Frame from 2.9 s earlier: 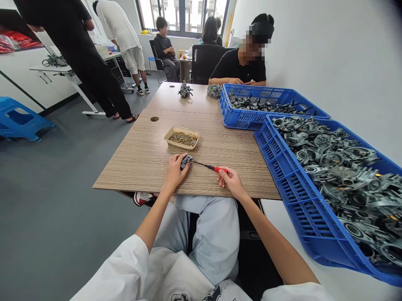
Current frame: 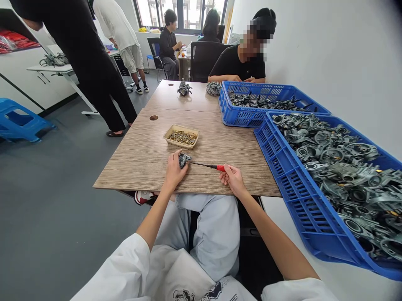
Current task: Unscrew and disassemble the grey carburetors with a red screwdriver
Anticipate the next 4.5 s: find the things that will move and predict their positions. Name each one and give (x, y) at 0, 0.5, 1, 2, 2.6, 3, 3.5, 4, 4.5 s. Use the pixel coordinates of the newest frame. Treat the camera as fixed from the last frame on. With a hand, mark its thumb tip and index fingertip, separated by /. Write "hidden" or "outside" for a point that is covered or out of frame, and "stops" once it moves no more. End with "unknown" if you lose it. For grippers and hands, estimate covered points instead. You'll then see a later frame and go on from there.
right hand: (224, 164)/(221, 171) (222, 165)/(219, 171) (218, 169)/(214, 169) (216, 171)/(213, 166) (216, 170)/(215, 170) (216, 170)/(217, 173) (222, 166)/(219, 173) (221, 166)/(219, 169) (208, 174)/(209, 162)

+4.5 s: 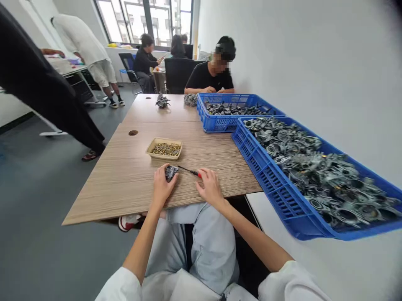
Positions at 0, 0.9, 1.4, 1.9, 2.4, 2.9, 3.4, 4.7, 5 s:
grey metal carburetor: (170, 172) (196, 174) outside outside outside stops
grey metal carburetor: hidden hidden hidden hidden hidden hidden (373, 218) (378, 204) (262, 181)
left hand: (176, 173)/(170, 165) (174, 174)/(174, 167) (178, 177)/(178, 171) stops
right hand: (196, 182)/(195, 170) (189, 181)/(198, 163) outside outside outside (334, 210)/(356, 206) (359, 213)/(370, 214) outside (266, 160)/(282, 177)

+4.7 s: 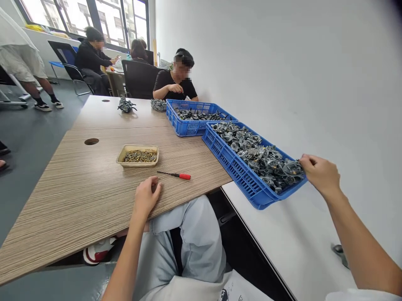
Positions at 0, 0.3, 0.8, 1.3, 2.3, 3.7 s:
red-handled screwdriver: (176, 175) (176, 175) (176, 175) (176, 175) (196, 176) (205, 174)
grey metal carburetor: (293, 171) (234, 170) (156, 181) (161, 182) (155, 179) (154, 182)
left hand: (160, 183)/(158, 180) (157, 181)/(158, 180) (157, 179)/(156, 174) (162, 185)/(161, 175) (156, 185)/(153, 173) (158, 184)/(150, 175)
right hand: (300, 157)/(303, 167) (235, 153)/(246, 164) (158, 166)/(165, 175) (160, 167)/(160, 173) (196, 175)/(195, 185) (196, 176)/(192, 185)

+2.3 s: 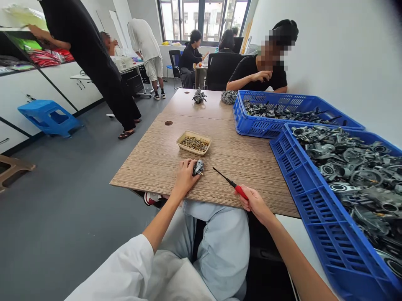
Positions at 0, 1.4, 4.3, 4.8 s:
red-handled screwdriver: (234, 185) (243, 187) outside outside

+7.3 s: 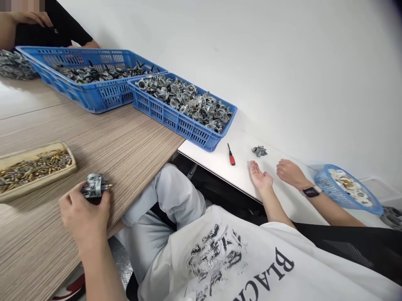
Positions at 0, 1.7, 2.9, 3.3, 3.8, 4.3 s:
red-handled screwdriver: (231, 156) (233, 128) hidden hidden hidden (118, 136)
right hand: (261, 167)/(257, 163) (189, 142)/(196, 143) (32, 161)/(20, 160) (56, 146)/(52, 144) (82, 148)/(76, 150) (120, 142)/(116, 136)

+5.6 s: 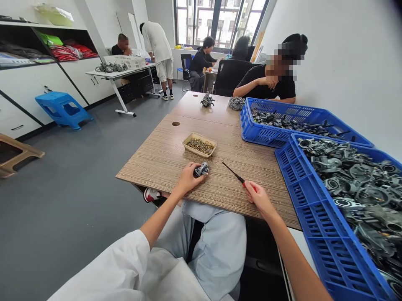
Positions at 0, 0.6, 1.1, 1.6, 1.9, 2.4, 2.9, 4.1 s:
red-handled screwdriver: (241, 179) (228, 186) stops
right hand: (244, 181)/(243, 189) (236, 186)/(233, 194) (236, 185)/(233, 194) (236, 186)/(231, 194) (235, 186)/(233, 195) (236, 187)/(231, 195) (236, 186)/(234, 194) (237, 186)/(238, 194)

